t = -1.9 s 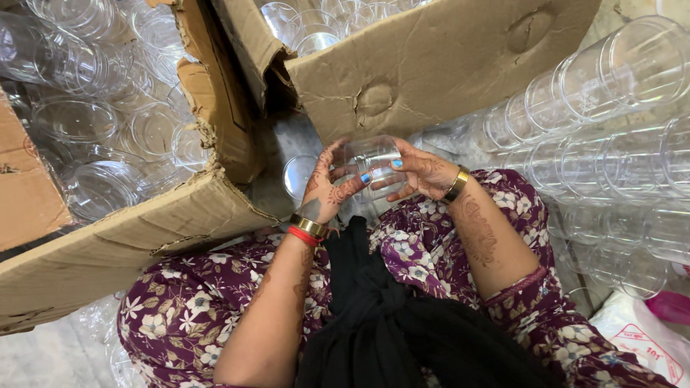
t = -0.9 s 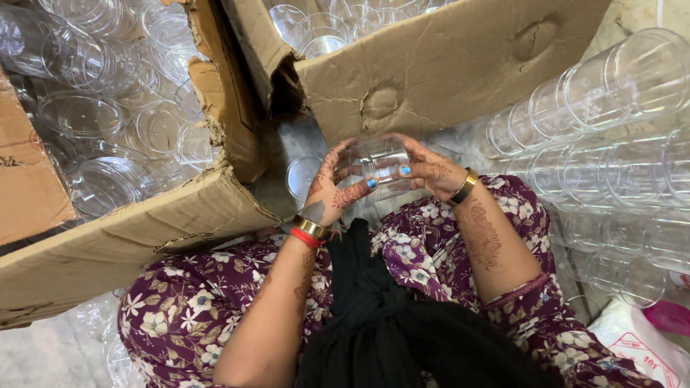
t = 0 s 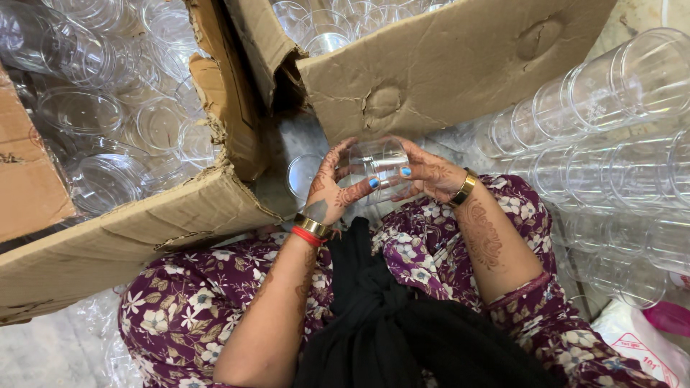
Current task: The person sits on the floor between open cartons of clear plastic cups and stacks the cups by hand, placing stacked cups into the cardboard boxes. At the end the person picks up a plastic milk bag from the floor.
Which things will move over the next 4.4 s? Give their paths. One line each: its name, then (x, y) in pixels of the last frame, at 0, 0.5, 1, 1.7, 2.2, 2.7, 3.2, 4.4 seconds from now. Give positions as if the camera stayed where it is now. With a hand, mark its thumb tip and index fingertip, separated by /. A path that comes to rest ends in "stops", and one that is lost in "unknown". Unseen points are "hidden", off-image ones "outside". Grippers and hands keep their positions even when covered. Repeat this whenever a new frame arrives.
clear plastic cup with lid: (379, 169) (379, 169) (375, 161) (386, 187) (565, 306) (644, 282) hidden hidden
left hand: (373, 185)/(352, 140) (378, 188)/(354, 141) (365, 159)/(360, 142) (372, 171)/(370, 163) (306, 162)/(302, 153) (288, 163)/(283, 156) (299, 174)/(295, 157) (295, 110)/(265, 68)
right hand: (405, 171)/(384, 141) (404, 169)/(386, 143) (404, 133)/(375, 144) (383, 228)/(402, 163) (532, 325)/(602, 312) (624, 274)/outside (558, 285)/(627, 284) outside

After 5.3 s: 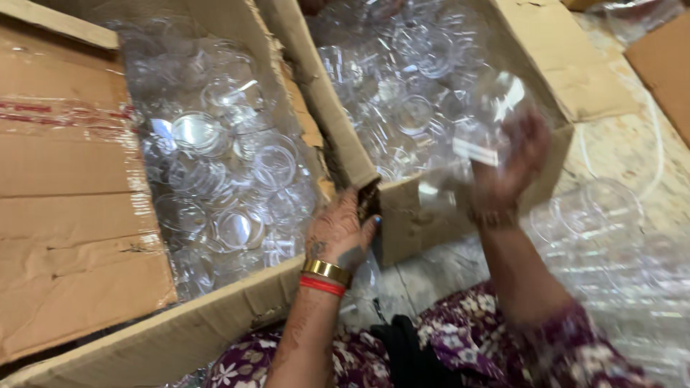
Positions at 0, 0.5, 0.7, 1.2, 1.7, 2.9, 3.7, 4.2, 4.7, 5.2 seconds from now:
bunch of clear plastic cups: (485, 135) (451, 269) (448, 273) (434, 279) stops
bunch of clear plastic cups: hidden hidden hidden hidden (375, 124) (505, 185) (479, 264) (472, 265) hidden hidden
left hand: (378, 218)/(353, 184) (370, 228)/(348, 189) (371, 225)/(347, 188) (357, 229)/(330, 197) (353, 227)/(327, 194) (338, 224)/(315, 190) (341, 224)/(316, 192) (344, 226)/(317, 193) (349, 228)/(323, 190) (349, 229)/(323, 192)
right hand: (465, 150)/(513, 123) (449, 266)/(449, 233) (450, 271)/(457, 243) (419, 166)/(429, 154) (369, 175)/(368, 158) (527, 175)/(507, 177) (476, 266)/(476, 257) (370, 145)/(371, 130) (326, 146)/(328, 129) (333, 140)/(341, 136)

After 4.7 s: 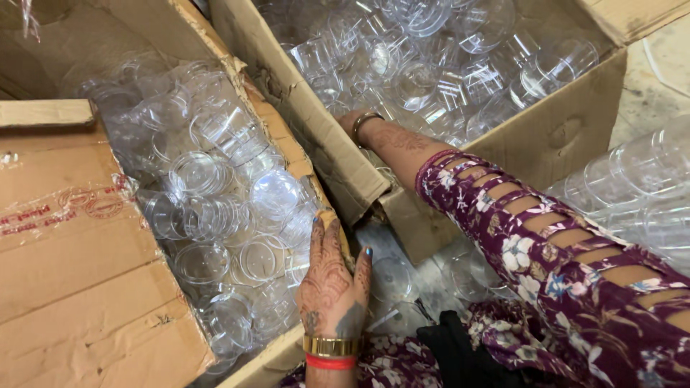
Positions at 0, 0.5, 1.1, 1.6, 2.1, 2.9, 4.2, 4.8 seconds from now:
clear plastic cup: hidden (317, 63) (317, 63) (336, 58) (521, 188) (537, 272) (526, 318) (511, 296)
clear round plastic lid: (391, 279) (391, 279) (391, 279) (391, 279) (391, 279) (391, 279) (436, 302) (482, 302)
left hand: (366, 254)/(330, 217) (366, 255)/(330, 218) (370, 254)/(333, 220) (366, 249)/(328, 215) (348, 235)/(314, 208) (414, 292)/(408, 280) (444, 319)/(400, 279) (496, 334)/(460, 278)
right hand: (329, 148)/(328, 126) (336, 138)/(343, 130) (353, 107)/(324, 76) (352, 88)/(350, 80) (582, 185)/(586, 172) (576, 294)/(570, 280) (556, 321)/(521, 266) (536, 314)/(505, 254)

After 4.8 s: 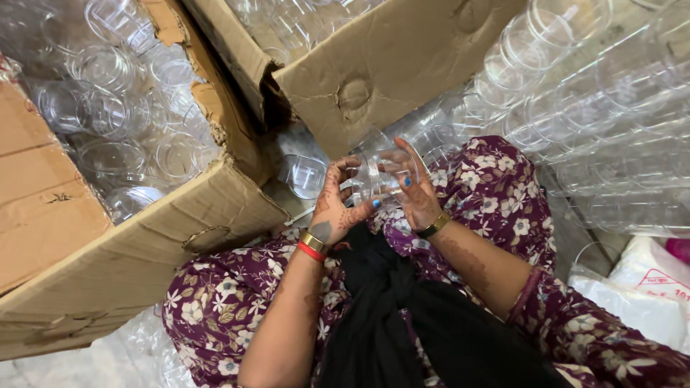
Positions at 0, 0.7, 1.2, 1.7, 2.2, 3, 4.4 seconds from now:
clear plastic cup: (388, 170) (379, 175) (369, 180) (486, 211) outside hidden hidden
clear plastic cup: hidden hidden hidden (335, 197) (336, 194) (384, 174) (395, 144)
clear round plastic lid: (364, 178) (366, 183) (367, 179) (484, 208) outside hidden hidden
left hand: (376, 205)/(356, 164) (380, 202)/(357, 158) (363, 172)/(346, 154) (339, 195)/(313, 163) (345, 213)/(318, 181) (357, 180)/(357, 168) (358, 168)/(345, 152)
right hand: (406, 183)/(398, 141) (404, 175)/(376, 149) (405, 169)/(384, 157) (506, 231)/(512, 210) outside (395, 231)/(411, 178) (388, 178)/(420, 120)

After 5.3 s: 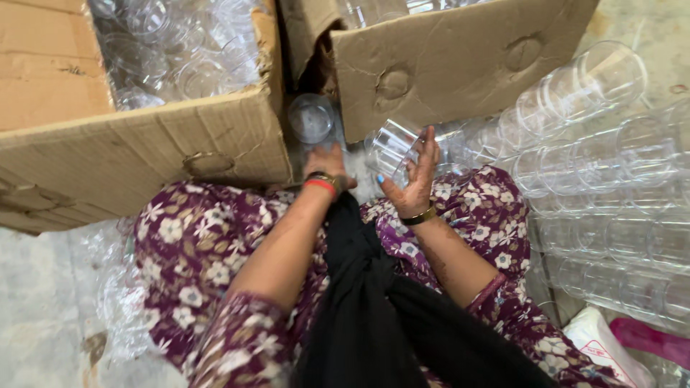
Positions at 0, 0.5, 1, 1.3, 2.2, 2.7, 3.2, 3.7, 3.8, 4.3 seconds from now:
clear plastic cup: (397, 151) (386, 149) (375, 143) (374, 155) (382, 149) (376, 188) (647, 341) outside stops
left hand: (354, 186)/(335, 141) (360, 162)/(355, 117) (360, 169)/(350, 113) (368, 179)/(365, 120) (374, 186)/(380, 129) (368, 178)/(371, 152) (323, 149)/(316, 130) (323, 157)/(313, 132) stops
right hand: (381, 180)/(433, 130) (394, 176)/(401, 134) (391, 169)/(392, 134) (395, 170)/(395, 129) (378, 170)/(399, 137) (381, 199)/(400, 168) (617, 336)/(652, 333) outside outside (511, 263)/(523, 261)

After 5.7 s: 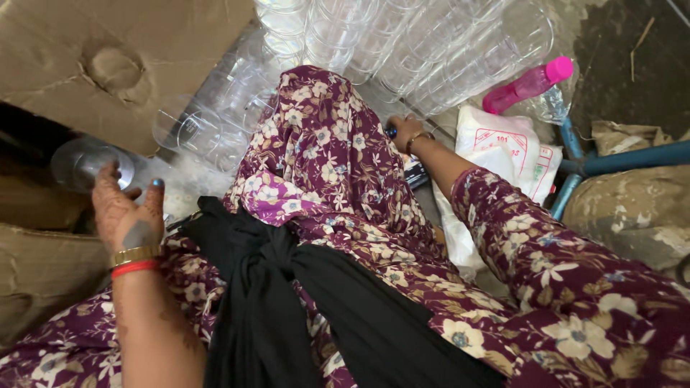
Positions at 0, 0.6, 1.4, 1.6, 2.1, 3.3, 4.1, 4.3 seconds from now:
black smartphone: (408, 160) (417, 173) (422, 232) (422, 232) (422, 232) (422, 232) hidden hidden
stack of white plastic bags: (469, 210) (469, 210) (524, 231) (503, 229) (491, 209) (518, 154) stops
small clear plastic bag: hidden hidden hidden hidden (462, 310) (441, 265) (387, 175) (374, 186)
left hand: (160, 186)/(111, 162) (164, 186)/(116, 161) (192, 170)/(132, 129) (203, 173)/(136, 119) (225, 172)/(171, 105) (182, 203)/(146, 162) (361, 210)/(344, 133) (352, 232)/(347, 169)
right hand: (374, 141)/(382, 119) (390, 161)/(402, 137) (429, 199)/(442, 185) (459, 192)/(498, 178) (487, 197)/(508, 200) (419, 237)/(414, 234) (418, 192)/(403, 190) (384, 183)/(369, 187)

